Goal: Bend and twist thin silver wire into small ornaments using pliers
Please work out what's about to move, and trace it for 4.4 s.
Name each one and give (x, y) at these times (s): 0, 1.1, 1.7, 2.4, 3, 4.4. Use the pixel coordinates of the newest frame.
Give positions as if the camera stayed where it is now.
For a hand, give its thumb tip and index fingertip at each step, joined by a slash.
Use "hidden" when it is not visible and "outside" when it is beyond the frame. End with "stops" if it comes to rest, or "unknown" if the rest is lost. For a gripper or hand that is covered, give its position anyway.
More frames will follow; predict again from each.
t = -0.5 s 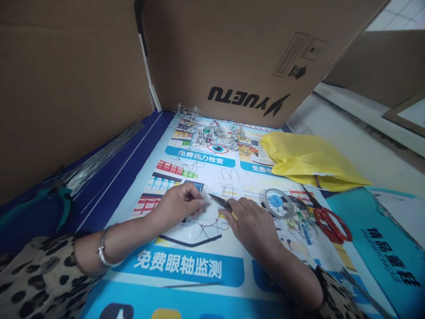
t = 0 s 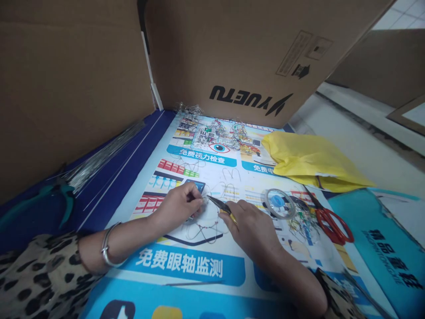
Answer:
left hand: (205, 200)/(199, 202) (201, 215)/(203, 200) (209, 199)/(203, 198) (204, 198)/(204, 197) (208, 200)/(204, 203) (208, 203)/(207, 206)
right hand: (223, 213)/(227, 210) (225, 211)/(229, 208) (223, 212)/(226, 208) (222, 211)/(226, 205) (220, 211)/(225, 207) (224, 204)/(220, 205)

